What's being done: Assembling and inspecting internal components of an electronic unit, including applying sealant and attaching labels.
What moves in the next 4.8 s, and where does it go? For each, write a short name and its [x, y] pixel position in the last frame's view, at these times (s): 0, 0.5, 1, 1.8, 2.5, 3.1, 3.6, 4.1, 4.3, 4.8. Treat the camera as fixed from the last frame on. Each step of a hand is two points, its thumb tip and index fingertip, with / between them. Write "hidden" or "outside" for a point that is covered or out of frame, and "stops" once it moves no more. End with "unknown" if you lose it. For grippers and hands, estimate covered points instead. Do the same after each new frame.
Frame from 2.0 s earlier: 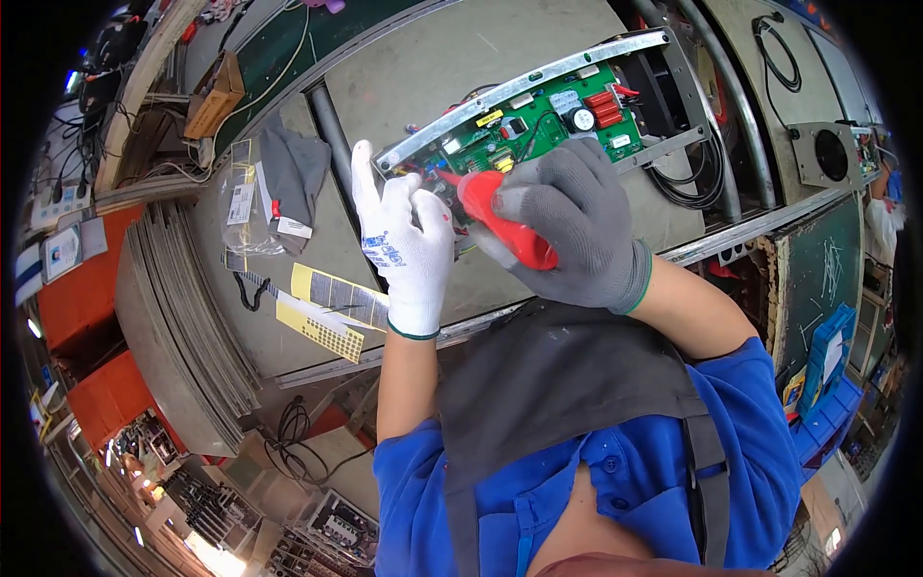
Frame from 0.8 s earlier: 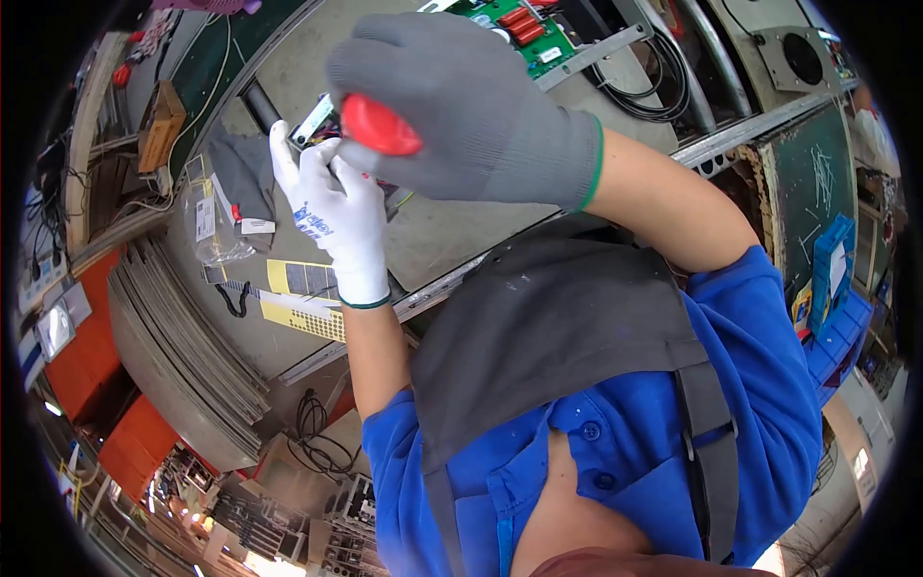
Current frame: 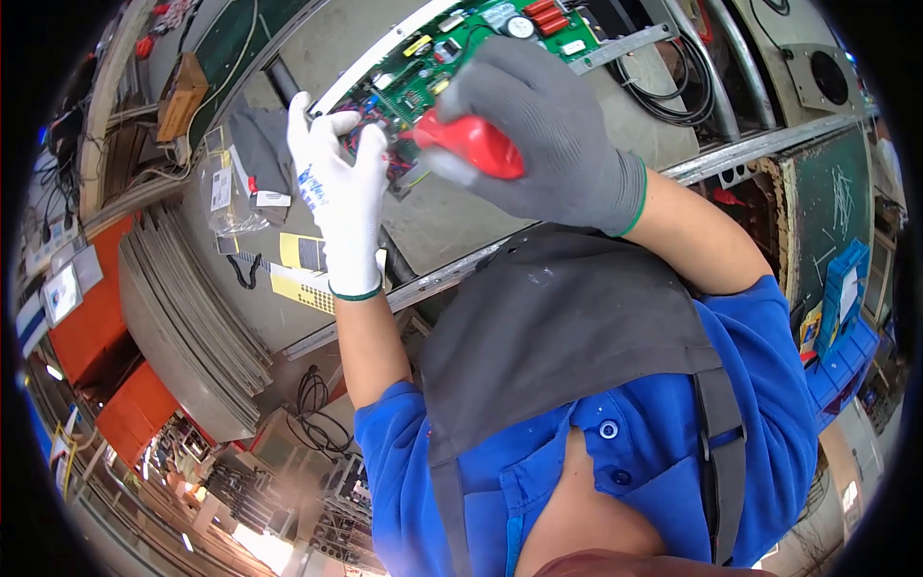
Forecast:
red sealant squeeze bottle: [469, 143] [469, 148] [705, 15] outside outside [381, 26] [332, 5] [280, 50] [277, 46] [284, 48]
open electronic unit with green circuit board: [469, 65] [469, 65] [469, 65] [480, 54] [396, 16] [372, 6] [335, 10] [327, 34] [336, 41] [349, 44]
left hand: [371, 132]/[349, 120] [378, 138]/[355, 122] [376, 140]/[354, 119] [371, 139]/[354, 139] [293, 119]/[270, 100] [240, 50]/[246, 38] outside/[284, 8] outside outside outside
right hand: [440, 159]/[446, 111] [439, 171]/[449, 127] [749, 11]/outside outside outside [383, 31]/outside [335, 9]/outside [285, 51]/[263, 46] [283, 54]/[262, 46] [289, 56]/[272, 47]

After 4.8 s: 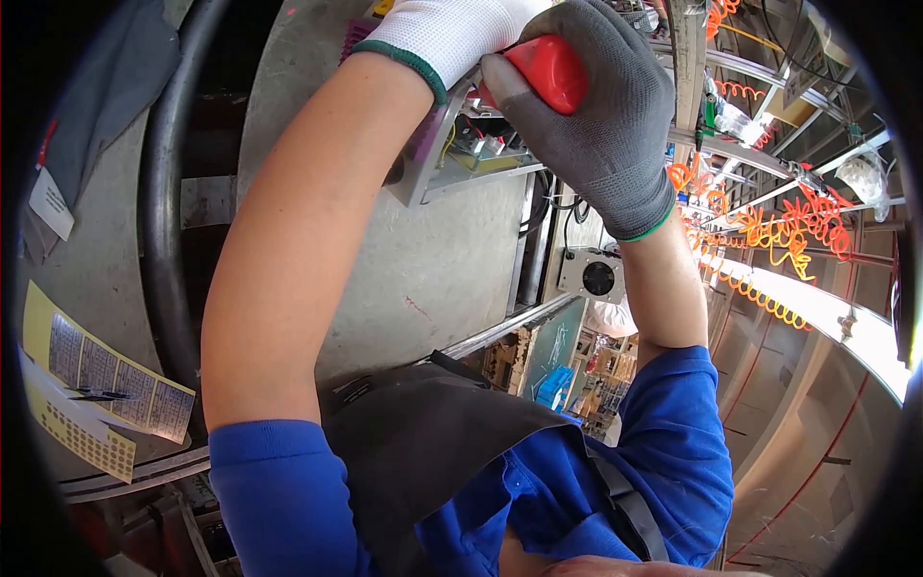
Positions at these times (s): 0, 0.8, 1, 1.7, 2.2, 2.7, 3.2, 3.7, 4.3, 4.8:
red sealant squeeze bottle: [538, 75] [536, 93] [558, 99] [586, 120] [609, 128] [604, 207] [575, 200] [574, 192] [567, 199] [529, 188]
open electronic unit with green circuit board: [476, 123] [473, 115] [475, 117] [480, 114] [484, 101] [500, 115] [491, 124] [494, 125] [488, 129] [485, 127]
left hand: outside [539, 6]/outside outside outside outside [522, 6]/outside [524, 10]/outside [529, 17]/outside [540, 5]/outside [551, 15]/[502, 4]
right hand: [493, 63]/[538, 47] [486, 73]/[526, 42] [510, 82]/[551, 56] [538, 95]/[584, 82] [561, 108]/[604, 95] [598, 199]/[611, 196] [559, 190]/[579, 189] [572, 177]/[578, 179] [542, 196]/[570, 189] [508, 189]/[527, 178]

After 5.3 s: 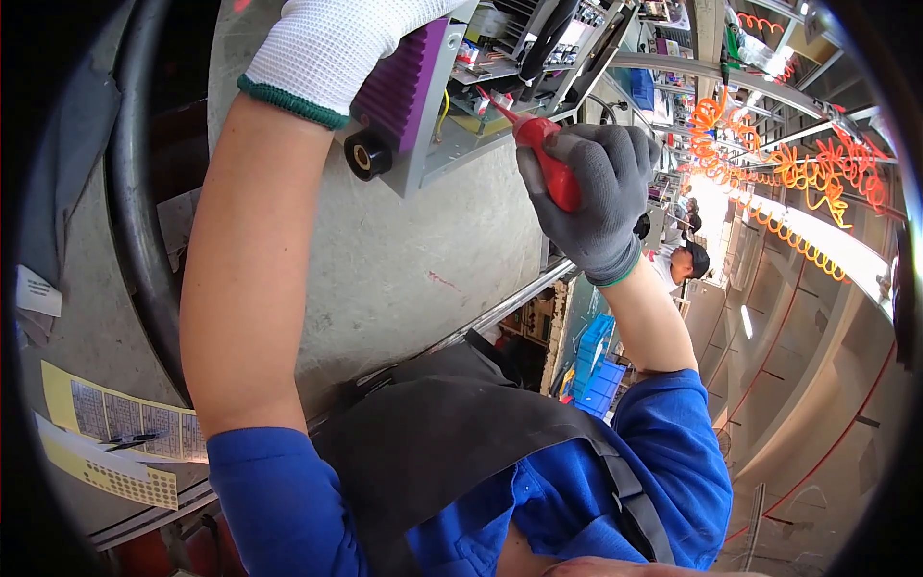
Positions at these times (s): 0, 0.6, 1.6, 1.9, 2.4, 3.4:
red sealant squeeze bottle: [548, 157] [572, 162] [520, 347] [364, 447] hidden [57, 292]
open electronic unit with green circuit board: [483, 72] [489, 72] [544, 132] [519, 122] [519, 122] [476, 121]
left hand: outside outside [477, 266]/[495, 156] [428, 467]/[343, 380] unknown
right hand: [526, 156]/[548, 145] [543, 153]/[569, 148] [536, 300]/[492, 329] [390, 453]/[362, 419] [513, 268]/[503, 254] [568, 153]/[559, 147]

